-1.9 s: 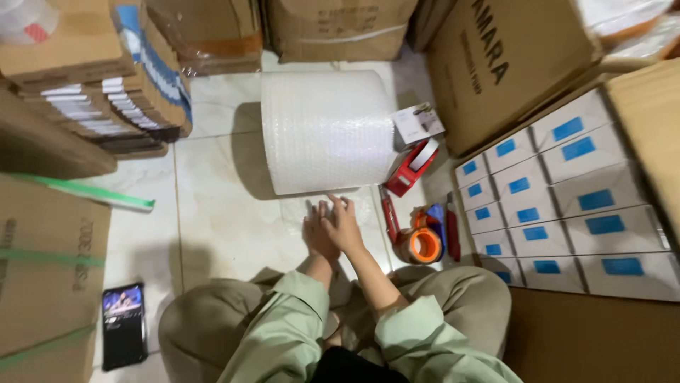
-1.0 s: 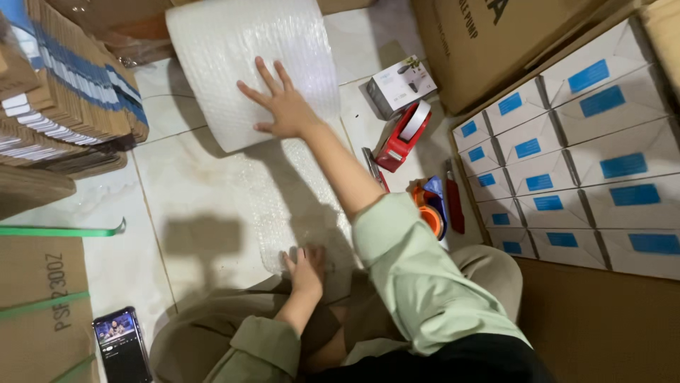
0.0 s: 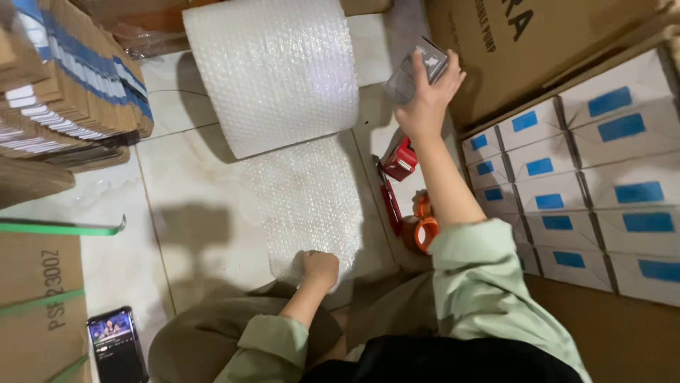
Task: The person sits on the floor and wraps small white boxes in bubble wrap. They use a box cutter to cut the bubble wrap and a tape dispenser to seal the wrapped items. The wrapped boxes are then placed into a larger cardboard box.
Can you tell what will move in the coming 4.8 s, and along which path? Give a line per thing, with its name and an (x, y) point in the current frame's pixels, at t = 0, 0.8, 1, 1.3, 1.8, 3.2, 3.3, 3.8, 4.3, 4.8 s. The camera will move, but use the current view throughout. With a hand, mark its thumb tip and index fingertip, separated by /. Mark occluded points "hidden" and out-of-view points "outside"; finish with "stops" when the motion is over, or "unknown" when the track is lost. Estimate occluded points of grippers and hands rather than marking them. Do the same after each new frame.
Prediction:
bubble wrap roll: (274, 72) (274, 72) (274, 72) (274, 72) (274, 72) (274, 72) (274, 72) (309, 151) (306, 168) (306, 168)
small white product box: (418, 72) (314, 227) (314, 211) (315, 201) (314, 199) (318, 207) (318, 207) (331, 250) (329, 253) (327, 245)
bubble wrap sheet: (310, 218) (318, 238) (318, 238) (318, 238) (318, 238) (322, 233) (323, 237) (330, 266) (327, 249) (331, 272)
left hand: (328, 278)/(328, 274) (301, 227)/(275, 211) (321, 236)/(280, 203) (308, 225)/(284, 199) (305, 221)/(280, 195) (316, 272)/(321, 270) (319, 277)/(322, 279) (330, 288)/(323, 289) (319, 248)/(318, 249) (348, 340)/(347, 336)
right hand: (400, 106)/(415, 59) (328, 235)/(350, 194) (324, 225)/(341, 185) (320, 229)/(335, 185) (321, 222)/(335, 180) (337, 269)/(337, 267) (336, 276)/(338, 275) (348, 277)/(350, 280) (332, 233)/(329, 230) (339, 268)/(303, 230)

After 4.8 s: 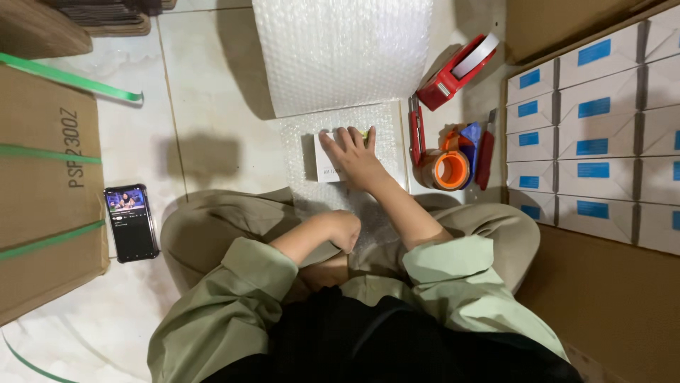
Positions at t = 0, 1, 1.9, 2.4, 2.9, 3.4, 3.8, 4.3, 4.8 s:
bubble wrap sheet: (342, 186) (342, 192) (346, 161) (342, 189) (342, 186) (343, 188) (343, 147) (341, 153) (347, 154)
left hand: (348, 251)/(347, 248) (349, 249)/(349, 247) (332, 137)/(331, 139) (350, 251)/(349, 247) (351, 253)/(349, 248) (354, 256)/(352, 251) (346, 172)/(343, 172) (337, 127)/(335, 127) (331, 126)/(332, 129)
right hand: (352, 182)/(322, 135) (353, 193)/(327, 143) (356, 139)/(355, 137) (354, 186)/(322, 140) (352, 176)/(323, 133) (343, 183)/(324, 136) (341, 164)/(346, 138) (353, 127)/(350, 123) (449, 90)/(462, 87)

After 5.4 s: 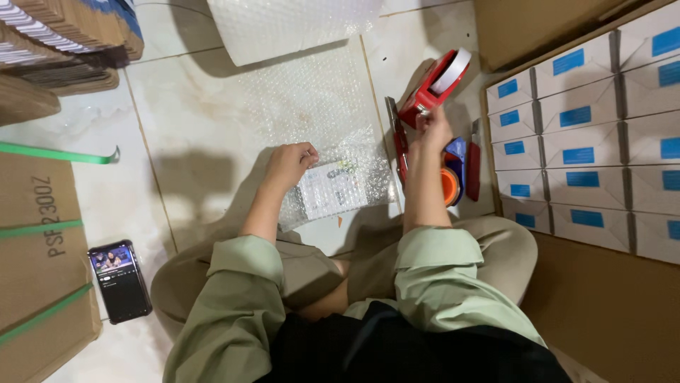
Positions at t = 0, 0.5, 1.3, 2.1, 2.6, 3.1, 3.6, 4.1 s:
bubble wrap roll: (293, 26) (293, 26) (293, 26) (293, 26) (293, 26) (303, 48) (323, 67) (319, 60)
small white product box: (333, 188) (333, 188) (333, 188) (333, 188) (330, 193) (337, 209) stops
bubble wrap sheet: (335, 183) (334, 185) (331, 186) (332, 190) (329, 193) (333, 209) (334, 211) (340, 206)
left hand: (314, 160)/(315, 160) (317, 162)/(317, 160) (319, 162)/(316, 159) (324, 165)/(331, 167) (311, 170)/(320, 172) (305, 186)/(316, 169) (314, 199)/(311, 198) (314, 195)/(312, 193)
right hand: (432, 108)/(433, 114) (356, 123)/(356, 121) (324, 158)/(324, 154) (332, 158)/(333, 150) (338, 220)/(307, 170) (343, 226)/(312, 185) (340, 222)/(318, 177) (335, 226)/(328, 210)

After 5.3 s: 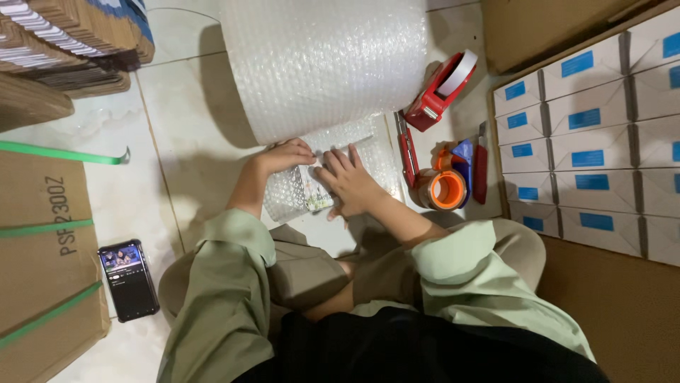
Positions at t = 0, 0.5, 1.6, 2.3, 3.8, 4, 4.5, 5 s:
bubble wrap roll: (324, 64) (326, 74) (295, 16) stops
small white product box: (334, 182) (337, 196) (345, 196) (332, 172) (336, 178) stops
bubble wrap sheet: (331, 182) (335, 198) (343, 197) (331, 172) (334, 179) stops
red box cutter with exposed blade: (406, 151) (406, 151) (406, 151) (406, 151) (390, 138) (391, 116) (299, 131) (426, 119)
left hand: (315, 162)/(315, 163) (309, 181)/(311, 180) (319, 179)/(324, 155) (306, 133)/(320, 135) (318, 154)/(317, 152) (315, 153)/(301, 119) (277, 153)/(279, 129) (277, 153)/(283, 125)
right hand: (326, 216)/(317, 170) (348, 228)/(324, 187) (330, 210)/(324, 188) (304, 162)/(316, 148) (398, 155)/(400, 136) (388, 131)/(392, 115) (302, 137)/(295, 143) (416, 119)/(408, 122)

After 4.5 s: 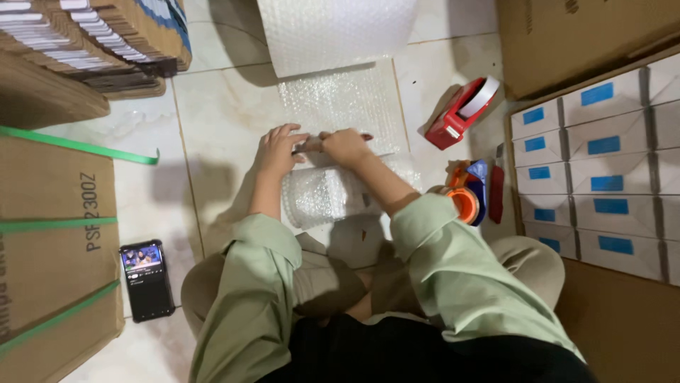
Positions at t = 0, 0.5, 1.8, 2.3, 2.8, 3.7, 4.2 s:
small white product box: (353, 190) (353, 190) (356, 217) (356, 192) (358, 214) (361, 200) (361, 203)
bubble wrap sheet: (348, 190) (352, 189) (354, 215) (350, 188) (352, 207) (350, 196) (350, 199)
red box cutter with exposed blade: (331, 141) (453, 136) (416, 186) stops
left hand: (303, 162)/(306, 139) (303, 162)/(310, 135) (339, 186)/(343, 177) (347, 174)/(344, 175) (355, 226)/(357, 217) (345, 218)/(362, 214) (345, 219)/(361, 215)
right hand: (331, 148)/(324, 153) (441, 136)/(433, 138) (332, 205)/(343, 189) (346, 200)/(348, 189) (363, 215)/(367, 205) (454, 117)/(452, 120) (438, 136)/(434, 139)

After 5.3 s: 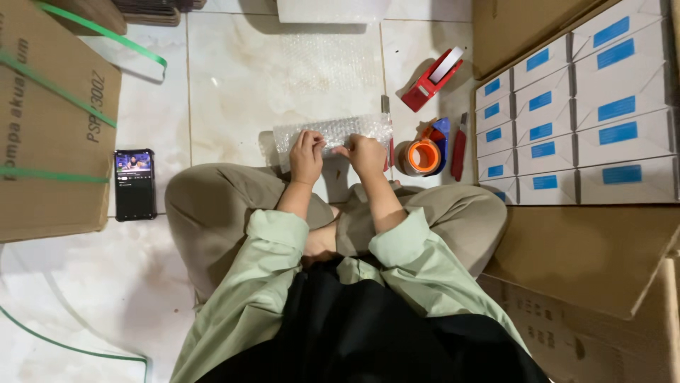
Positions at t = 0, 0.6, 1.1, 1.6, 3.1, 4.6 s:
small white product box: (334, 139) (329, 139) (334, 127) (348, 147) (343, 141) (346, 140)
bubble wrap sheet: (334, 139) (329, 139) (334, 121) (354, 141) (343, 138) (346, 137)
left hand: (324, 140)/(320, 141) (285, 141)/(261, 135) (341, 153)/(304, 130) (351, 170)/(321, 142) (351, 165)/(307, 121) (345, 166)/(313, 124)
right hand: (336, 150)/(352, 150) (315, 157)/(323, 105) (344, 137)/(358, 108) (348, 144)/(344, 140) (362, 137)/(366, 113) (378, 127)/(386, 95)

